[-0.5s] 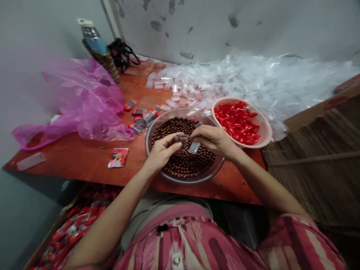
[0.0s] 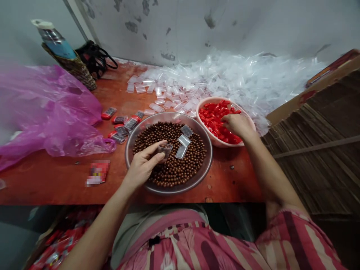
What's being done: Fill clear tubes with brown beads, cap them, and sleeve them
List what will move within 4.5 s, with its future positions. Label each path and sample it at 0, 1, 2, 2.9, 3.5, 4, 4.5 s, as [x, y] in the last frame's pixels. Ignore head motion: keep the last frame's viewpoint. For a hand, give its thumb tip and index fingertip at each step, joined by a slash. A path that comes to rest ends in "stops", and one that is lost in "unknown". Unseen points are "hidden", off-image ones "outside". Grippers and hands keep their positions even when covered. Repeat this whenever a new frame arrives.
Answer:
clear tube filled with brown beads: [165, 151] [154, 154] [156, 159] [150, 157] [159, 158] [149, 146] [141, 136]
red plastic cap: hidden [167, 154] [156, 155] [153, 148] [158, 153] [155, 154] [135, 126]
left hand: [165, 153]/[166, 141] [155, 153]/[162, 143] [163, 156]/[169, 146] [152, 151]/[162, 144] [161, 155]/[166, 145] [158, 156]/[164, 149] [139, 133]/[138, 124]

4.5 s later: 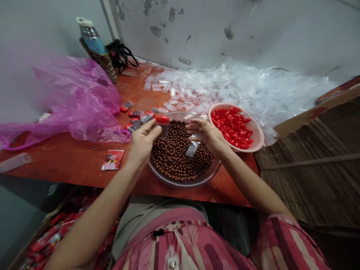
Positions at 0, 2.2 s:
clear tube filled with brown beads: [162, 129] [135, 117]
red plastic cap: [162, 119] [128, 119]
clear plastic tube: [195, 140] [180, 141]
right hand: [202, 121]/[191, 122] [179, 149]/[179, 140]

